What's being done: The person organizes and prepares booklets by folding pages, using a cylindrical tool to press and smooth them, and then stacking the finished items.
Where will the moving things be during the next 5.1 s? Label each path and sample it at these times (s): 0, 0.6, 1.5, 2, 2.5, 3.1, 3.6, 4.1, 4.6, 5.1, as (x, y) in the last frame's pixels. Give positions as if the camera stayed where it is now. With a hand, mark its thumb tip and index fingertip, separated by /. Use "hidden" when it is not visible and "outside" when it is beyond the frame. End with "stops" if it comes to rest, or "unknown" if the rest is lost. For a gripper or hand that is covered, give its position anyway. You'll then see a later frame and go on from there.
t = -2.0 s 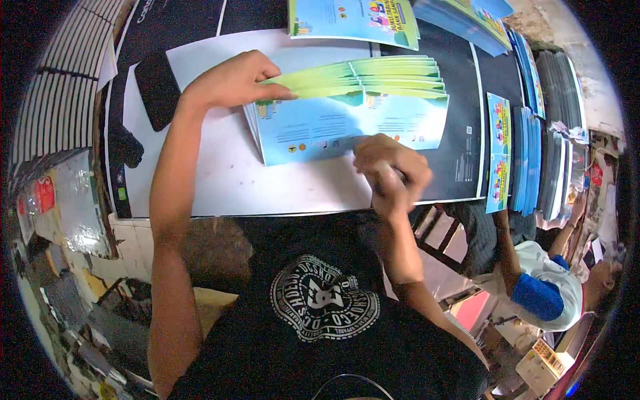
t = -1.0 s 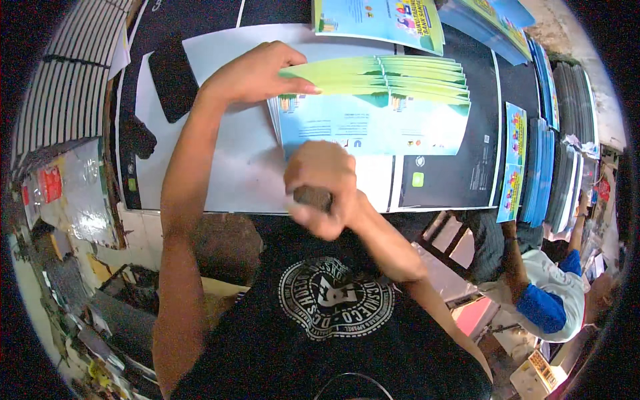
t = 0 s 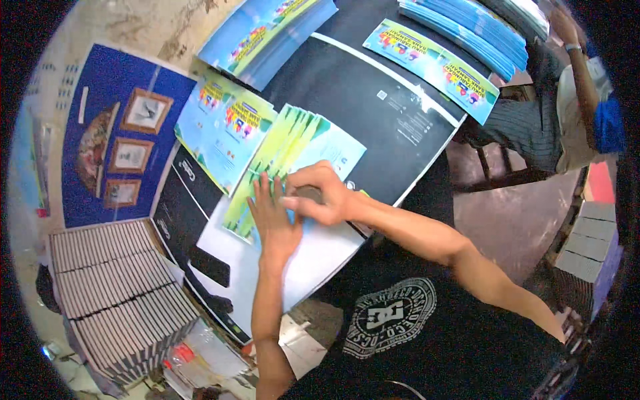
brown cylindrical pressing tool: (308, 194) (324, 46) (320, 49) (323, 60) (323, 60) (323, 60) (323, 60) (323, 60) (323, 60) (324, 50)
bundle of folded blue-green booklet covers: (295, 168) (293, 176) (321, 186) (315, 194) (316, 199) (301, 214) (307, 203) (309, 212) (256, 223) (309, 190)
left hand: (298, 207)/(279, 178) (277, 182)/(240, 167) (325, 230)/(287, 183) (315, 243)/(273, 195) (294, 248)/(268, 208) (268, 249)/(241, 241) (283, 239)/(261, 235) (271, 238)/(253, 231) (231, 231)/(237, 212) (316, 187)/(306, 163)
right hand: (290, 204)/(299, 200) (304, 43)/(314, 52) (317, 38)/(328, 28) (369, 209)/(356, 139) (337, 183)/(346, 169) (334, 194)/(335, 141) (348, 178)/(353, 140) (355, 172)/(365, 147) (333, 283)/(338, 263) (304, 55)/(319, 31)

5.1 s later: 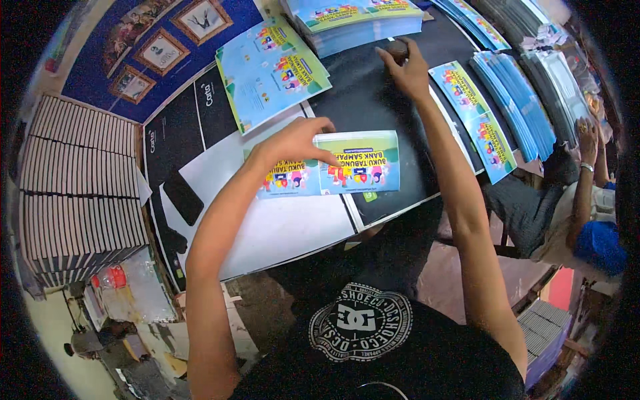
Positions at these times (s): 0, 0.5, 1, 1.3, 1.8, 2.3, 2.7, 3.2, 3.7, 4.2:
brown cylindrical pressing tool: (397, 54) (426, 58) (386, 178) (389, 167) (402, 163) (416, 152) (455, 175) (363, 179) (363, 190) (303, 206)
bundle of folded blue-green booklet covers: (322, 165) (328, 157) (332, 156) (331, 154) (334, 151) (328, 149) (335, 152) (330, 147) stops
left hand: (332, 165)/(330, 141) (324, 187)/(318, 132) (342, 189)/(316, 134) (344, 183)/(322, 125) (345, 177)/(325, 123) (334, 164)/(310, 126) (323, 152)/(312, 129) (320, 149)/(308, 125) (324, 151)/(313, 121) (324, 144)/(312, 114)
right hand: (379, 49)/(401, 37) (467, 29)/(439, 18) (371, 168)/(371, 169) (399, 136)/(388, 153) (398, 151)/(394, 163) (419, 143)/(419, 150) (477, 179)/(465, 175) (364, 198)/(365, 194) (337, 215)/(346, 215) (275, 211)/(282, 203)

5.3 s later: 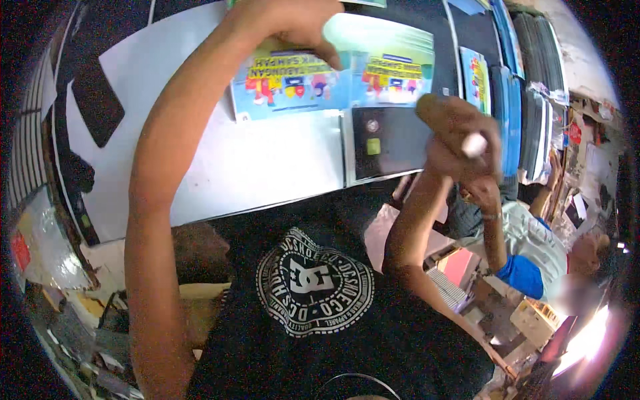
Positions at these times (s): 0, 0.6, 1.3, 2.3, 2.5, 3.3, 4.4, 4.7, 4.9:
brown cylindrical pressing tool: (448, 122) (440, 102) (459, 31) (450, 36) (450, 41) (452, 40) (452, 42) (451, 47) (452, 51)
bundle of folded blue-green booklet covers: (342, 70) (329, 69) (335, 89) outside outside hidden outside outside hidden
left hand: (333, 64)/(333, 26) (318, 61)/(324, 16) (319, 99)/(304, 83) (91, 16)/(98, 20) (113, 12)/(121, 15) unknown
right hand: (459, 135)/(442, 112) (481, 97)/(449, 84) (440, 12)/(435, 24) (446, 22)/(437, 23) (449, 29)/(441, 31) (458, 27)/(441, 32) (452, 24)/(438, 29) (455, 26)/(439, 28) (457, 32)/(441, 33)

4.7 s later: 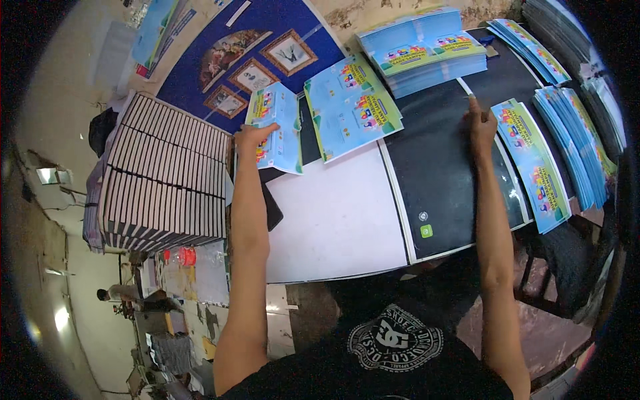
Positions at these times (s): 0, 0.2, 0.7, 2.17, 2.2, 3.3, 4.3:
bundle of folded blue-green booklet covers: (275, 127) (264, 103) (257, 102) (347, 193) (348, 194) (337, 186) (341, 176)
left hand: (277, 130)/(246, 128) (274, 104)/(236, 88) (245, 103)/(239, 105) (295, 179)/(293, 175) (296, 179)/(293, 175) (328, 194)/(296, 185) (353, 196)/(312, 177)
right hand: (471, 97)/(469, 107) (475, 102)/(473, 109) (473, 105)/(474, 112) (352, 207)/(359, 187) (352, 212)/(357, 190) (368, 219)/(368, 208) (377, 212)/(383, 196)

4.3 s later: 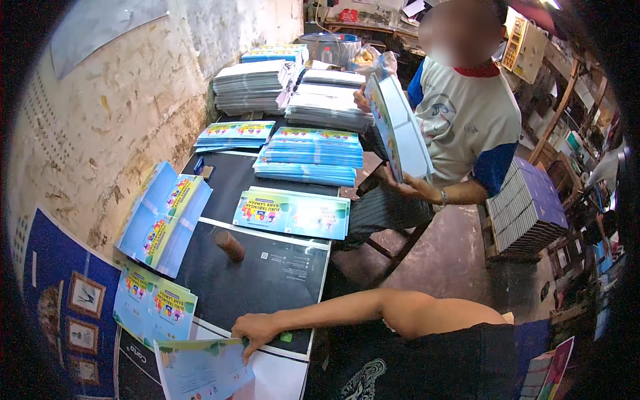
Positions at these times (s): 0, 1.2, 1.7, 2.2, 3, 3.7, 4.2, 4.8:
bundle of folded blue-green booklet covers: (204, 368) (196, 370) (207, 372) (200, 372) (196, 374) (197, 372) (192, 378) (160, 365)
left hand: (226, 371)/(192, 387) (227, 378)/outside (237, 374)/outside (238, 375)/outside (239, 371)/outside (241, 367)/(200, 393) (237, 372)/(202, 387) (225, 381)/(205, 376)
right hand: (250, 363)/(240, 351) (245, 359)/(241, 344) (245, 359)/(241, 343) (248, 360)/(232, 345) (247, 360)/(230, 345) (247, 359)/(233, 343) (251, 364)/(244, 353) outside

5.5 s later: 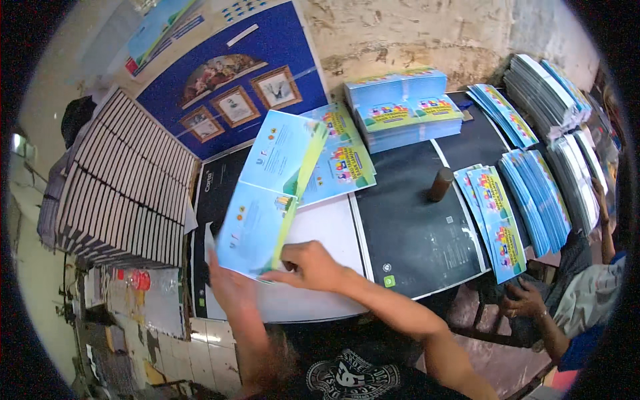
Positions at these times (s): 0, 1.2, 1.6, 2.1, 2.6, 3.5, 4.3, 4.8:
bundle of folded blue-green booklet covers: (268, 192) (265, 167) stops
batch of flat printed cover sheets with white backs: (340, 155) (340, 155) (340, 155) (337, 149) (337, 149) (299, 223) (347, 275) (333, 273)
left hand: (207, 249)/(226, 233) (247, 202)/(250, 198) (333, 195)/(331, 175) (335, 191)/(333, 179) (331, 182)/(330, 175) (196, 241)/(209, 242) (269, 272)/(264, 268) (270, 276)/(262, 276)
right hand: (272, 270)/(273, 256) (378, 190)/(381, 192) (388, 181)/(389, 189) (395, 178)/(395, 186) (392, 181)/(394, 191) (372, 222)/(379, 202) (391, 278)/(397, 265) (388, 272)/(391, 263)

